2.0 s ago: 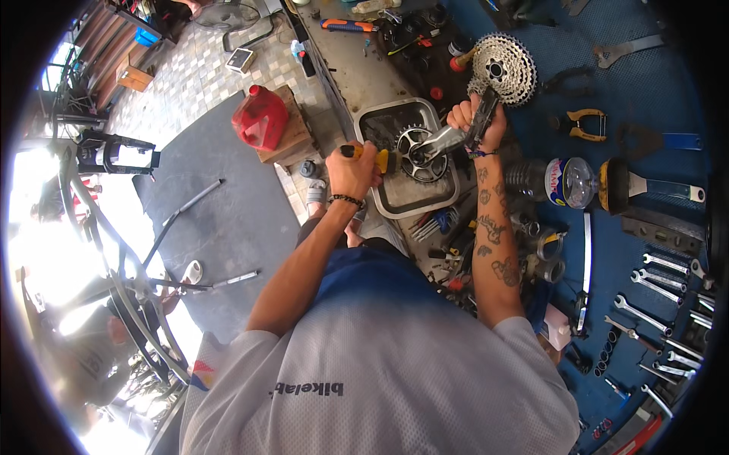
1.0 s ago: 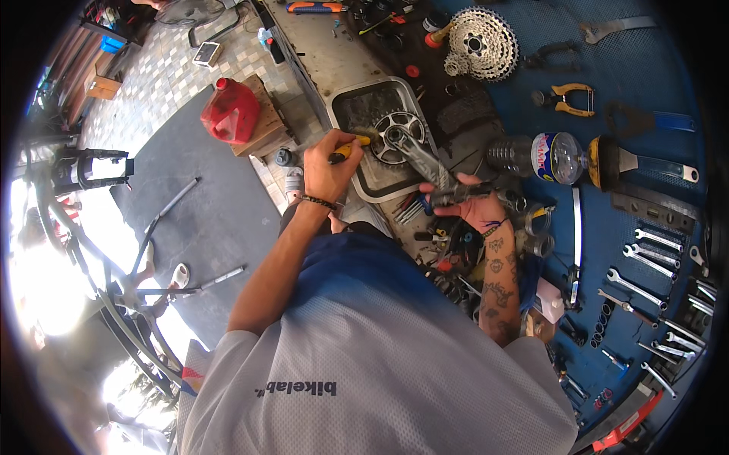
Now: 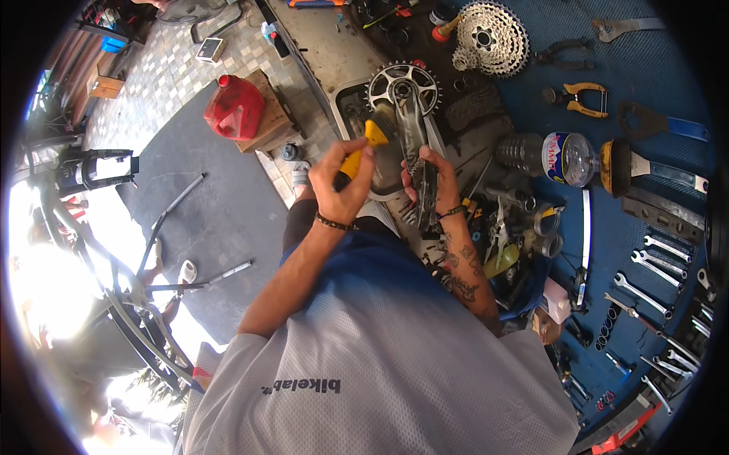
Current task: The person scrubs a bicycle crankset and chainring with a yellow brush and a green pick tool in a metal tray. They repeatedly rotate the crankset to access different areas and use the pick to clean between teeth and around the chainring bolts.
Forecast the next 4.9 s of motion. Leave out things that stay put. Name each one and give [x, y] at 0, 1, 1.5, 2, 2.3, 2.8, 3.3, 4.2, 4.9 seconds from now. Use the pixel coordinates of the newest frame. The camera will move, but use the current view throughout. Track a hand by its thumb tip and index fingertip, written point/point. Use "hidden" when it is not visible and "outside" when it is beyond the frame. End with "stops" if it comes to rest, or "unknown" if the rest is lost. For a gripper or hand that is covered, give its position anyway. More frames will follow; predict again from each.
bicycle crankset with chainring and pedal: [410, 116] [416, 112] [417, 112] [416, 113] [417, 115] [407, 123] [420, 124] [457, 148] [439, 173]
yellow-handled paintbrush: [364, 146] [377, 146] [377, 145] [379, 152] [362, 148] [359, 124] [350, 130] [352, 105] [389, 76]
left hand: [371, 149]/[368, 144] [376, 149]/[375, 146] [378, 149]/[377, 145] [378, 156]/[377, 152] [361, 150]/[358, 146] [356, 123]/[351, 128] [346, 129]/[338, 132] [333, 88]/[334, 95] [381, 64]/[376, 67]
right hand: [424, 147]/[405, 163] [431, 144]/[413, 161] [433, 144]/[414, 163] [431, 145]/[416, 159] [431, 147]/[419, 157] [420, 158]/[427, 159] [428, 171]/[447, 154] [456, 203]/[470, 182] [433, 227]/[455, 204]

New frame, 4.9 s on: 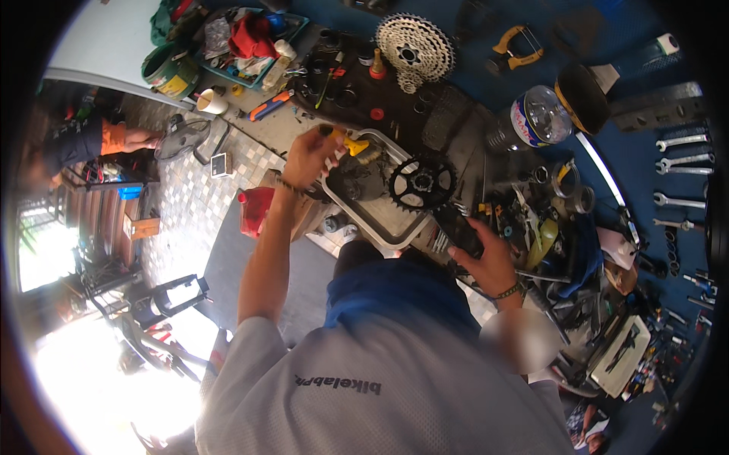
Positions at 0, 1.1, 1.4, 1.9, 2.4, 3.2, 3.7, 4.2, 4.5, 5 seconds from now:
bicycle crankset with chainring and pedal: [436, 201] [423, 197] [440, 203] [413, 206] [391, 180] [374, 163] [366, 160] stops
yellow-handled paintbrush: [352, 144] [388, 218] stops
thin green pick brush: [323, 90] [328, 86] [330, 85] [331, 133] [333, 184] [344, 173] [338, 182] [342, 178] [344, 174] [351, 179]
left hand: [341, 137]/[342, 139] [330, 79]/[326, 79] [345, 109]/[339, 106] [332, 80]/[322, 77] [323, 190]/[323, 184] [332, 177]/[332, 167] [324, 188]/[324, 188] [332, 191]/[329, 182] [331, 184]/[329, 173] [339, 184]/[340, 187]
right hand: [451, 251]/[465, 219] [430, 251]/[455, 218] [439, 258]/[468, 231] [416, 261]/[443, 231] [419, 216]/[423, 179] [401, 165]/[384, 138] [394, 157]/[387, 145] [395, 139]/[392, 132] [396, 134]/[395, 127] [381, 141]/[377, 133]

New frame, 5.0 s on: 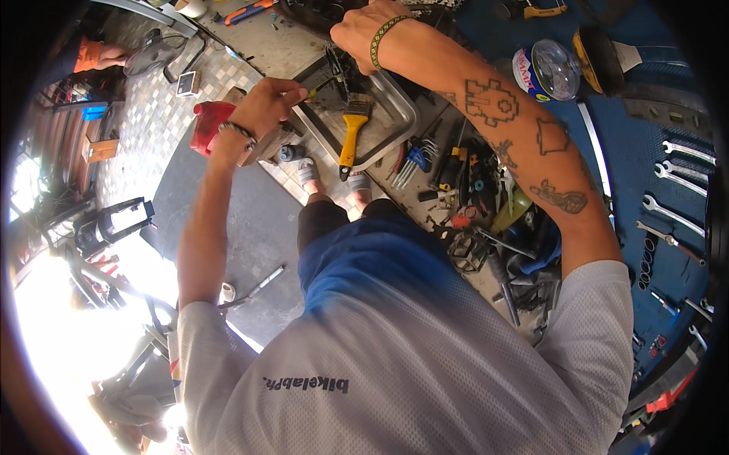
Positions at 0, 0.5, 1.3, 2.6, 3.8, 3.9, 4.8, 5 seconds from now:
bicycle crankset with chainring and pedal: [343, 68] [338, 72] [341, 70] [342, 73] [351, 73] [356, 73] [337, 83] [339, 88]
thin green pick brush: [318, 88] [318, 84] [313, 80] [313, 91] [294, 84] [287, 95] [333, 119] [345, 115]
left hand: [303, 93]/[304, 99] [300, 98]/[301, 95] [299, 88]/[296, 79] [299, 101]/[297, 108] [283, 87]/[280, 86] [279, 99]/[275, 100] [337, 142]/[328, 120] [348, 139]/[340, 125]
right hand: [362, 51]/[360, 44] [359, 53]/[356, 45] [365, 56]/[362, 46] [359, 56]/[359, 52] [385, 74]/[374, 50] [388, 76]/[390, 62] [364, 110]/[367, 83] [367, 117]/[368, 89]

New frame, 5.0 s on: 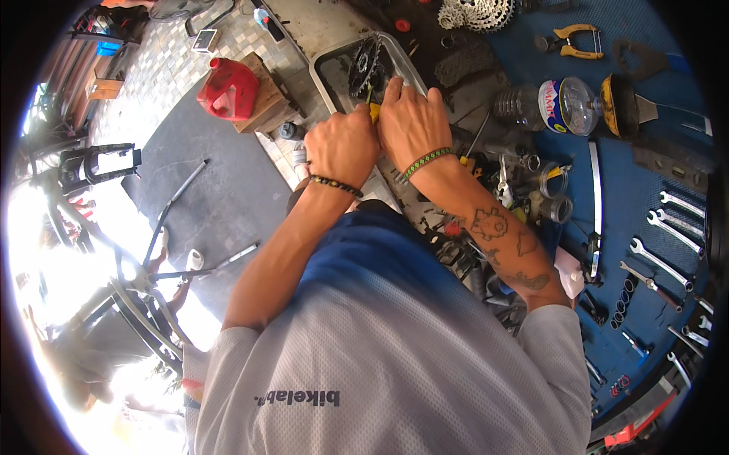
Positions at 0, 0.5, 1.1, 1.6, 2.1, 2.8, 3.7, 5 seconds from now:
bicycle crankset with chainring and pedal: [371, 71] [374, 74] [379, 77] [380, 79] [388, 76] [388, 73] [384, 68] [381, 66]
thin green pick brush: [369, 98] [373, 101] [386, 98] [382, 100] [345, 86] [369, 57] [392, 40] [389, 49]
left hand: [367, 121]/[362, 106] [371, 129]/[365, 129] [374, 119]/[377, 119] [381, 124]/[377, 119] [336, 109]/[333, 103] [352, 56]/[358, 43] [387, 43]/[386, 32] [398, 17]/[396, 8]
right hand: [392, 105]/[399, 79] [392, 120]/[402, 84] [395, 125]/[407, 86] [397, 122]/[409, 86] [406, 111]/[419, 83] [429, 70]/[423, 46] [417, 77]/[419, 44] [413, 68]/[408, 41]

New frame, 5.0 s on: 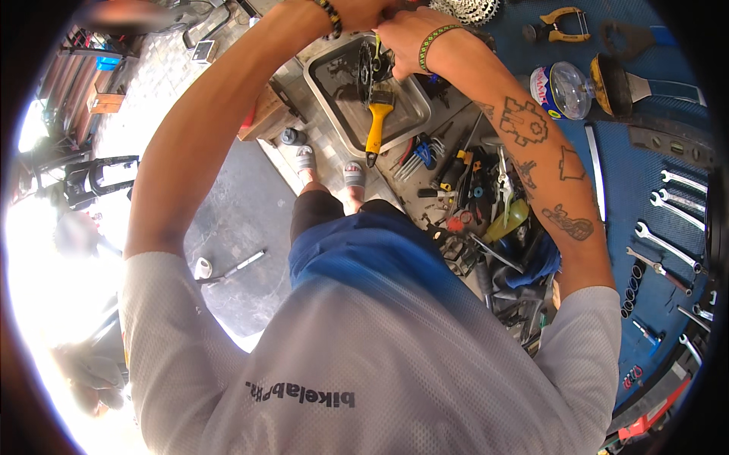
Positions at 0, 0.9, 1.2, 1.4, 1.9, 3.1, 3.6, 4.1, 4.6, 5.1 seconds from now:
thin green pick brush: [377, 48] [324, 74] [330, 83] [346, 89] [367, 102] [381, 105] [370, 98] [331, 98] [332, 80] [332, 74]
left hand: [383, 16]/[381, 8] [311, 76]/[300, 68] [324, 90]/[310, 96] [333, 104]/[331, 103] [365, 128]/[358, 116] [378, 127]/[372, 127] [374, 128]/[370, 118] [328, 120]/[325, 112] [310, 92]/[315, 79] [311, 79]/[315, 73]
right hand: [402, 65]/[396, 39] [417, 86]/[414, 57] [410, 90]/[408, 62] [413, 98]/[409, 65] [393, 112]/[394, 74] [401, 110]/[402, 80] [398, 110]/[403, 78] [409, 98]/[415, 75] [410, 72]/[416, 57] [396, 72]/[402, 65]

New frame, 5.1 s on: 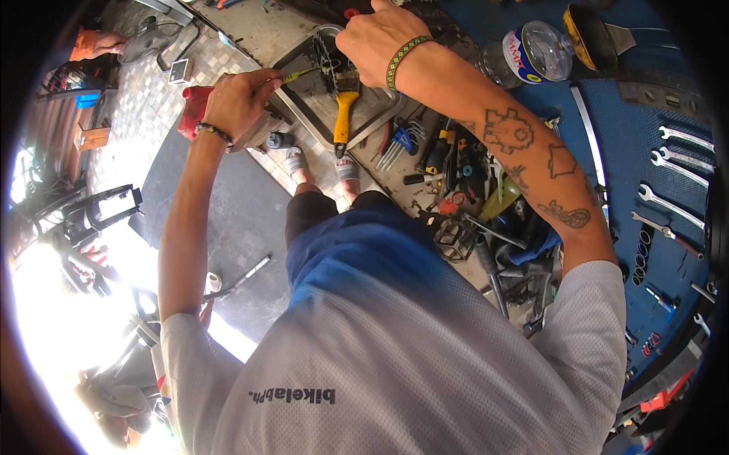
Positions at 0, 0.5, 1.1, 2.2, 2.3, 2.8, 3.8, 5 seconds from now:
bicycle crankset with chainring and pedal: [331, 59] [331, 60] [332, 62] [343, 72] [343, 71] [351, 71] [358, 78] [362, 78]
thin green pick brush: [296, 75] [297, 70] [296, 71] [323, 95] [326, 94] [338, 84] [338, 92] [334, 94]
left hand: [276, 84]/[280, 77] [274, 85]/[276, 73] [281, 86]/[280, 73] [319, 109]/[318, 117] [321, 109]/[320, 118] [330, 97]/[328, 107] [330, 115]/[326, 118] [314, 119]/[319, 105]
right hand: [358, 62]/[364, 54] [354, 59]/[361, 52] [361, 65]/[366, 58] [385, 84]/[375, 57] [384, 84]/[376, 58] [383, 93]/[374, 67] [391, 102]/[387, 78] [399, 103]/[394, 80]

